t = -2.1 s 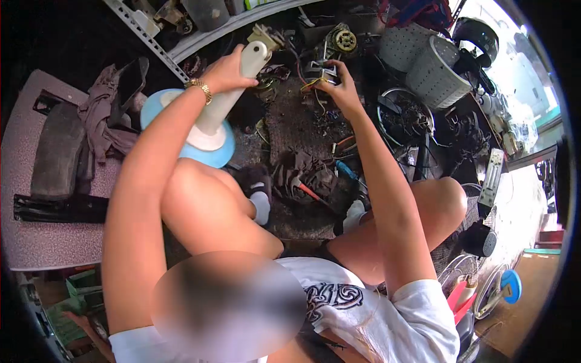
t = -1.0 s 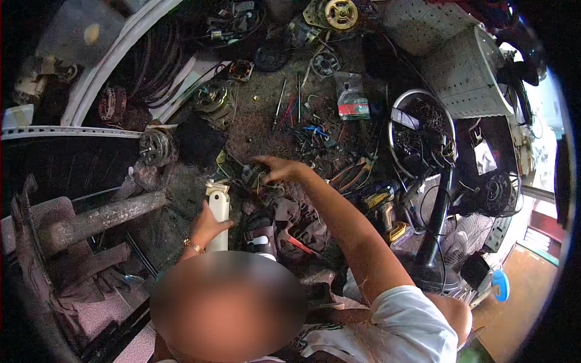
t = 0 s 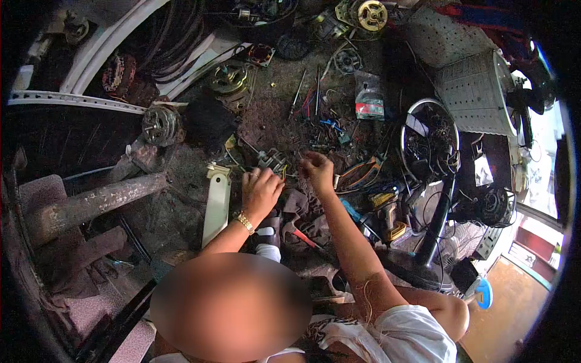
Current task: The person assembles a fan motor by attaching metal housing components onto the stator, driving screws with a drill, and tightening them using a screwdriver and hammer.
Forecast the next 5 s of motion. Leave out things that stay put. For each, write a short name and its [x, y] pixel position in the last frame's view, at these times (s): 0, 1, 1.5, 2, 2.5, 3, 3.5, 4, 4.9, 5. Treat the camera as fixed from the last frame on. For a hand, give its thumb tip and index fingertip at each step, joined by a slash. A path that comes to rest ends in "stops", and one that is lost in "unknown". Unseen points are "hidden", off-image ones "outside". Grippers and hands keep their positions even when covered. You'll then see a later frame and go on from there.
metal fan motor with wires: [271, 163] [276, 172] [279, 170] [281, 163] [285, 161] [290, 164] [289, 163] [280, 168] [275, 164] [276, 163]
yellow and black cordless drill: [389, 209] [389, 209] [389, 209] [389, 209] [389, 209] [389, 209] [389, 209] [387, 202] [404, 212] [403, 211]
left hand: [282, 186]/[276, 183] [279, 164]/[276, 159] [304, 133]/[311, 132] [280, 158]/[283, 149] [291, 169]/[283, 151] [294, 168]/[292, 161] [296, 158]/[293, 155] [284, 179]/[274, 148] [284, 173]/[272, 150] [285, 173]/[273, 150]
right hand: [304, 158]/[304, 156] [314, 179]/[313, 177] [292, 170]/[295, 166] [289, 167]/[291, 163] [294, 161]/[293, 154] [375, 163]/[385, 151] [393, 186]/[406, 171] [381, 208]/[398, 193] [403, 216]/[403, 203] [402, 214]/[400, 201]

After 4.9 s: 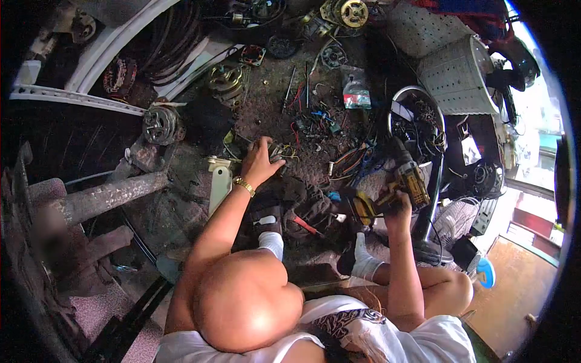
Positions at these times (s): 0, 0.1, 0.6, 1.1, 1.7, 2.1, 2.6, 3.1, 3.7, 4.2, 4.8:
yellow and black cordless drill: [398, 189] [396, 187] [336, 192] [330, 189] [328, 188] [327, 187] [326, 185] [329, 184] [326, 184] [326, 183] [363, 174]
left hand: [282, 161]/[270, 140] [283, 161]/[270, 140] [284, 160]/[270, 141] [285, 156]/[270, 140] [285, 157]/[271, 140] [284, 157]/[271, 139] [283, 159]/[270, 140] [282, 160]/[269, 141] [282, 160]/[269, 141] [282, 161]/[269, 141] [288, 134]/[284, 127]
right hand: [397, 191]/[396, 180] [395, 190]/[393, 179] [336, 194]/[328, 184] [328, 193]/[320, 185] [325, 191]/[319, 184] [323, 191]/[317, 185] [321, 187]/[314, 183] [323, 186]/[317, 183] [320, 186]/[314, 180] [318, 184]/[312, 178] [356, 179]/[355, 172]

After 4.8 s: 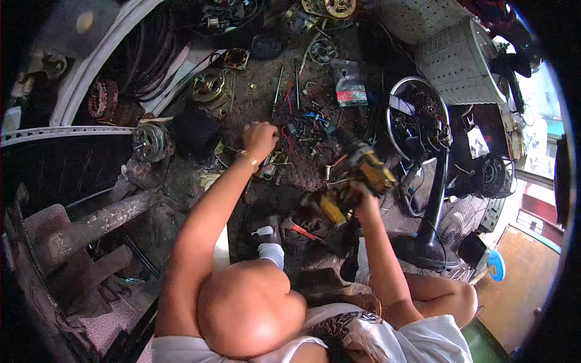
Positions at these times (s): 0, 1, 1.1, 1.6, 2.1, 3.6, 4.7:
yellow and black cordless drill: [360, 180] [338, 220] [332, 219] [326, 224] [308, 230] [293, 222] [332, 254]
left hand: [278, 141]/[273, 134] [267, 188]/[263, 186] [268, 185]/[261, 183] [265, 178]/[257, 180] [264, 177]/[261, 177] [264, 176]/[246, 166] [263, 205]/[249, 187]
right hand: [353, 185]/[352, 178] [341, 208]/[343, 198] [336, 212]/[338, 202] [326, 225]/[324, 217] [314, 226]/[305, 218] [306, 216]/[297, 205] [326, 226]/[329, 204]

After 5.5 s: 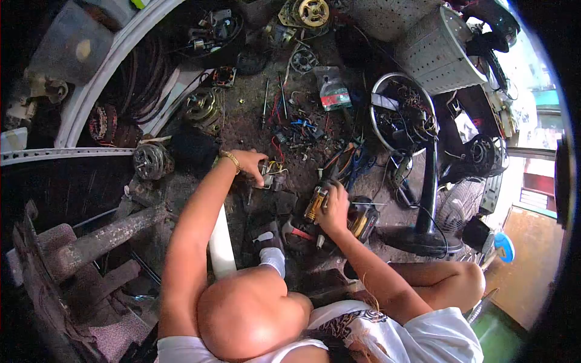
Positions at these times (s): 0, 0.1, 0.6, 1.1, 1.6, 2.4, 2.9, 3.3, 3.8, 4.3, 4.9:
metal fan motor with wires: [265, 172] [262, 175] [262, 176] [271, 161] [265, 168] [263, 168] [264, 168] [262, 168] [267, 169] [269, 171] [265, 167]
left hand: [259, 184]/[264, 158] [262, 183]/[264, 164] [265, 186]/[260, 167] [264, 168]/[278, 162] [265, 176]/[256, 160] [269, 174]/[258, 153] [269, 174]/[258, 153] [269, 174]/[258, 153] [271, 163]/[257, 155] [270, 160]/[258, 154] [267, 161]/[253, 146]
right hand: [321, 204]/[328, 184] [299, 179]/[308, 167] [286, 168]/[284, 162] [305, 191]/[303, 182] [300, 141]/[300, 138] [276, 169]/[279, 157] [276, 170]/[281, 159] [272, 169]/[276, 155] [302, 161]/[303, 152] [222, 268]/[224, 264] [322, 209]/[329, 186]

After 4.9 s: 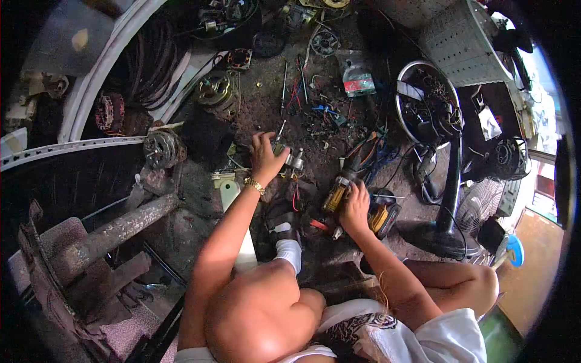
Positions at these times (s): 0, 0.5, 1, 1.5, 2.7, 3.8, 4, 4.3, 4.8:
yellow and black cordless drill: [345, 198] [367, 189] [341, 185] [337, 187] [334, 175] [370, 190] [369, 189] [362, 195] [354, 199]
left hand: [286, 149]/[271, 133] [295, 158]/[275, 136] [291, 157]/[278, 140] [290, 157]/[278, 140] [289, 157]/[272, 131] [309, 135]/[309, 131] [306, 136]/[306, 132] [300, 125]/[302, 127] [273, 180]/[273, 176]
right hand: [343, 201]/[352, 178] [359, 200]/[370, 183] [333, 189]/[331, 181] [329, 191]/[325, 183] [326, 179]/[321, 173] [366, 191]/[358, 182] [365, 190]/[356, 183] [357, 198]/[351, 189] [348, 203]/[343, 194]

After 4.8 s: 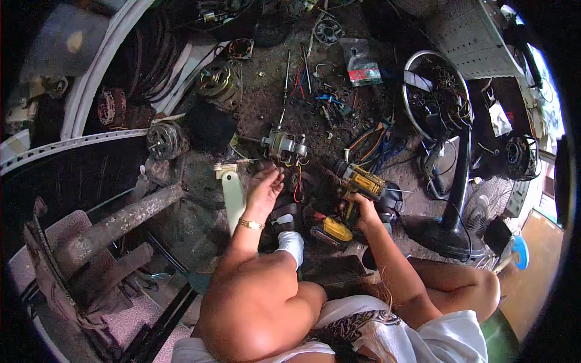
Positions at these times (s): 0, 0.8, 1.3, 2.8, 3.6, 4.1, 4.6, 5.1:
metal fan motor with wires: [284, 145] [284, 145] [284, 145] [283, 144] [283, 146] [284, 146] [288, 146] [291, 168]
yellow and black cordless drill: [358, 191] [358, 201] [340, 203] [330, 197] [321, 199] [361, 208] [392, 164] [391, 163]
left hand: [274, 171]/[274, 167] [284, 159]/[286, 159] [279, 159]/[281, 159] [278, 162]/[274, 124] [278, 164]/[274, 126] [274, 156]/[260, 142] [276, 137]/[287, 139] [293, 182]/[268, 155]
right hand: [351, 196]/[346, 187] [350, 208]/[345, 199] [335, 207]/[324, 200] [324, 202]/[315, 195] [312, 202]/[307, 197] [351, 213]/[351, 204] [381, 171]/[402, 160] [338, 149]/[339, 120]

